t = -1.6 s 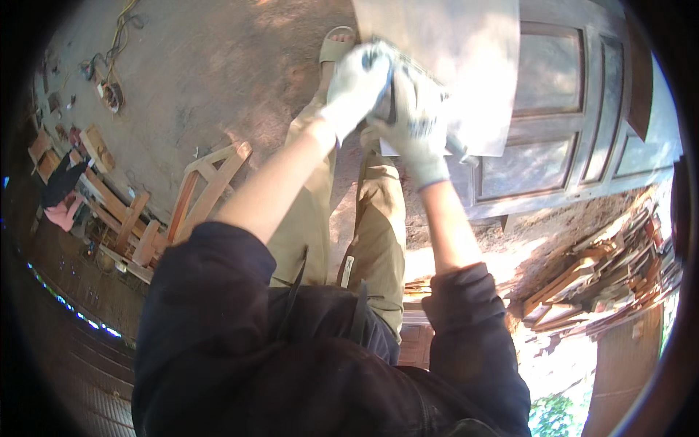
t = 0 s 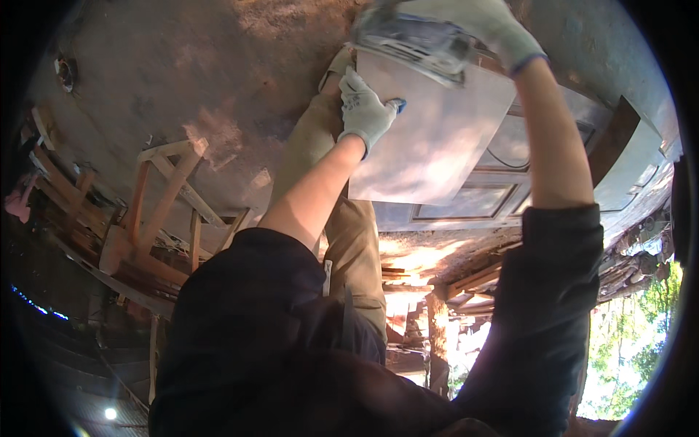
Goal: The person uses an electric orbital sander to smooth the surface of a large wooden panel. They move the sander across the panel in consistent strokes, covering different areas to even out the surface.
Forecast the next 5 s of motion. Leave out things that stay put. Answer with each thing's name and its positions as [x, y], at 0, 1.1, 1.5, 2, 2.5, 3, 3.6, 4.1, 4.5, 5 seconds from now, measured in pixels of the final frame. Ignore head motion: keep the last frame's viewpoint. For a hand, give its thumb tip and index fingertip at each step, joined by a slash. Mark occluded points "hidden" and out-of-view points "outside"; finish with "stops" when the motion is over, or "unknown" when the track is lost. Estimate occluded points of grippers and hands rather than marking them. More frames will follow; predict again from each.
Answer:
gray electric orbital sander: [415, 38] [538, 114] [503, 70] [483, 63] [437, 143] [458, 147] [473, 148] [475, 166] [449, 111] [478, 139]
thick pale wooden panel: [421, 122] [437, 127] [441, 130] [431, 125] [410, 114] [422, 120] stops
left hand: [391, 100]/[339, 70] [427, 99]/[401, 44] [426, 97]/[396, 44] [398, 97]/[345, 63] [362, 95]/[339, 73] [155, 103]/[156, 84] unknown
right hand: [399, 9]/outside [553, 103]/[563, 91] [521, 44]/[528, 25] [496, 34]/[496, 2] [429, 177]/[467, 162] [437, 169]/[479, 161] [465, 145]/[477, 169] [467, 159]/[468, 183] [438, 158]/[444, 158] [484, 225]/[484, 231]

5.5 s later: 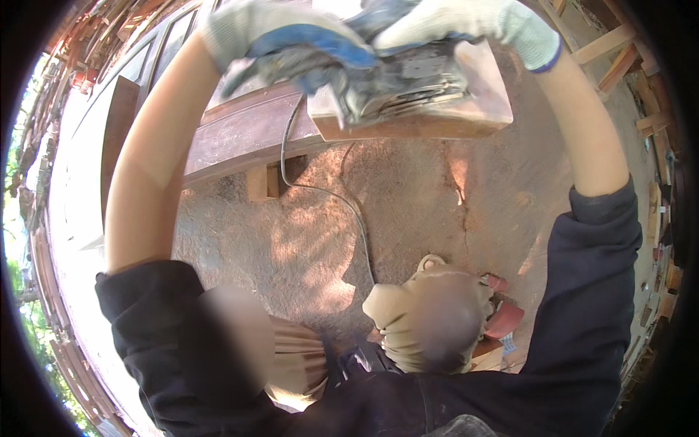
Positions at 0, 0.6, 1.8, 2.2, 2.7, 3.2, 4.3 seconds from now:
gray electric orbital sander: [382, 71] [371, 212] [471, 170] [342, 155] [455, 169] [409, 169] [461, 163]
left hand: [345, 57]/[342, 64] [349, 273]/[350, 241] [425, 200]/[434, 178] [300, 178]/[303, 162] [406, 189]/[414, 171] [369, 186]/[372, 165] [449, 204]/[440, 172]
right hand: [387, 49]/[356, 10] [430, 231]/[414, 209] [501, 175]/[485, 170] [372, 160]/[362, 156] [479, 171]/[465, 167] [438, 168]/[425, 166] [451, 203]/[492, 167]

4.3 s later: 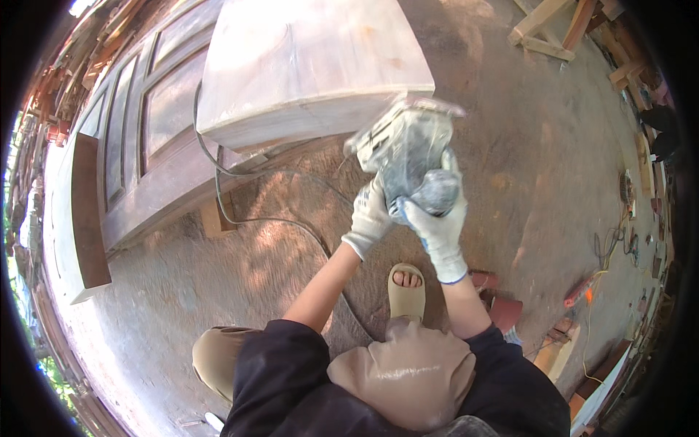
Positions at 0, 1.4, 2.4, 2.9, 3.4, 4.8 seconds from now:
gray electric orbital sander: [410, 153] [317, 155] [310, 146] [283, 138] [307, 166] [257, 343]
left hand: [407, 202]/[391, 168] [285, 195]/[280, 182] [280, 179]/[274, 178] [257, 167]/[254, 161] [276, 202]/[273, 181] [260, 378]/[251, 373]
right hand: [400, 203]/[446, 150] [371, 170]/[354, 171] [392, 147]/[365, 143] [346, 145]/[328, 139] [362, 188]/[346, 178] outside

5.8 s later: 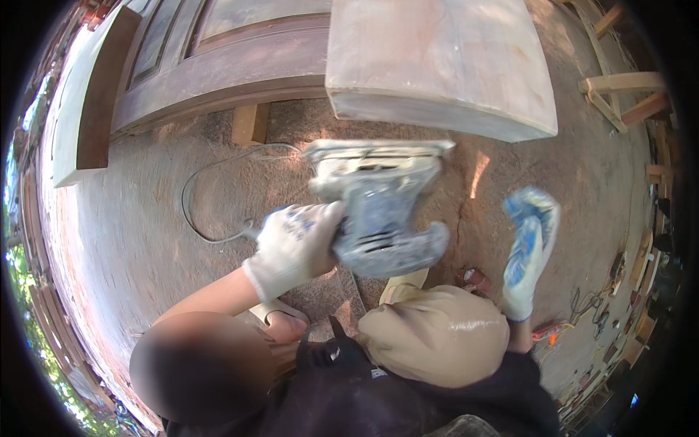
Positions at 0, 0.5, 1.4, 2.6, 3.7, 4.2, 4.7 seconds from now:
gray electric orbital sander: [380, 205] [403, 171] [371, 174] [369, 150] [344, 120] [227, 111] [296, 139]
left hand: [332, 245]/[337, 216] [370, 195]/[368, 176] [352, 219]/[341, 190] [323, 172]/[328, 153] [329, 161]/[307, 141] [261, 155]/[259, 144] [324, 178]/[326, 181]
right hand: [507, 214]/[508, 194] [453, 194]/[438, 175] [423, 200]/[415, 168] [398, 171]/[387, 160] [400, 138]/[392, 114] [456, 123]/[460, 47] [478, 125]/[475, 53]

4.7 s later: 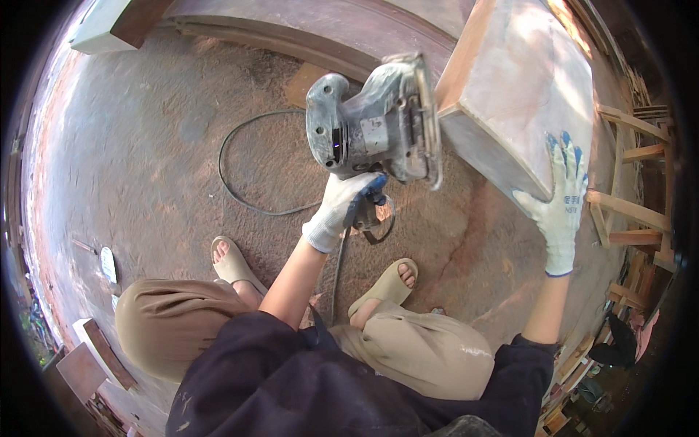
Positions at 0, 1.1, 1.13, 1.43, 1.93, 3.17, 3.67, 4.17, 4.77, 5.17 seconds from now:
gray electric orbital sander: [374, 122] [376, 123] [376, 122] [388, 102] [454, 124] [449, 185] [489, 256] [486, 205] [455, 167] [468, 167]
left hand: [382, 173]/[381, 176] [375, 164]/[375, 157] [374, 165]/[374, 157] [372, 164]/[369, 140] [397, 174]/[381, 139] [426, 266]/[419, 238] [444, 312]/[459, 280] [464, 298]/[451, 205] [441, 229]/[432, 164] [373, 61]/[396, 61]
right hand: [521, 192]/[551, 138] [524, 191]/[553, 140] [524, 190]/[553, 139] [522, 190]/[552, 139] [533, 196]/[569, 149] [400, 258]/[432, 225] [460, 284]/[480, 269] [463, 249]/[509, 233] [439, 234]/[503, 196] [441, 222]/[511, 194]

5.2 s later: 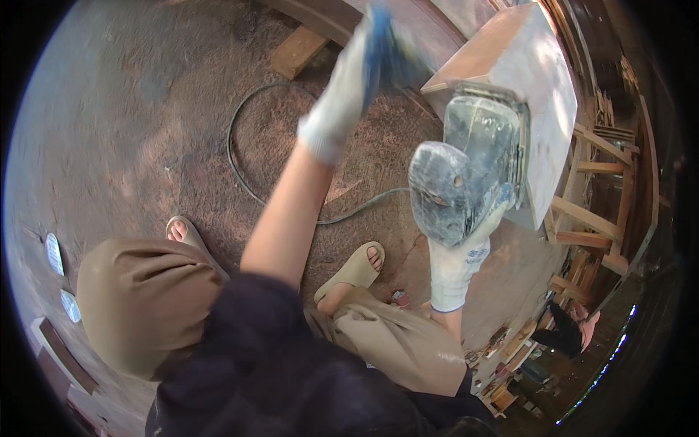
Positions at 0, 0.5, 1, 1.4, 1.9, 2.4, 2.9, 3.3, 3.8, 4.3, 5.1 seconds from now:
gray electric orbital sander: [470, 164] [484, 195] [484, 218] [431, 146] [487, 221] [491, 231] [429, 178] [439, 230] [364, 324] hidden [563, 69]
left hand: [408, 39]/[430, 46] [530, 67]/[544, 64] [527, 63]/[537, 54] [525, 65]/[538, 56] [531, 69]/[541, 56] [509, 59]/[509, 20] [505, 72]/[500, 29] [307, 66]/[318, 50] [115, 389]/[117, 358] unknown
right hand: [434, 212]/[509, 195] [441, 227]/[511, 216] [450, 241]/[508, 236] [439, 202]/[466, 165] [456, 245]/[497, 236] [468, 249]/[479, 226] [413, 207]/[448, 200] [430, 274]/[464, 251] [468, 401]/[524, 321] unknown

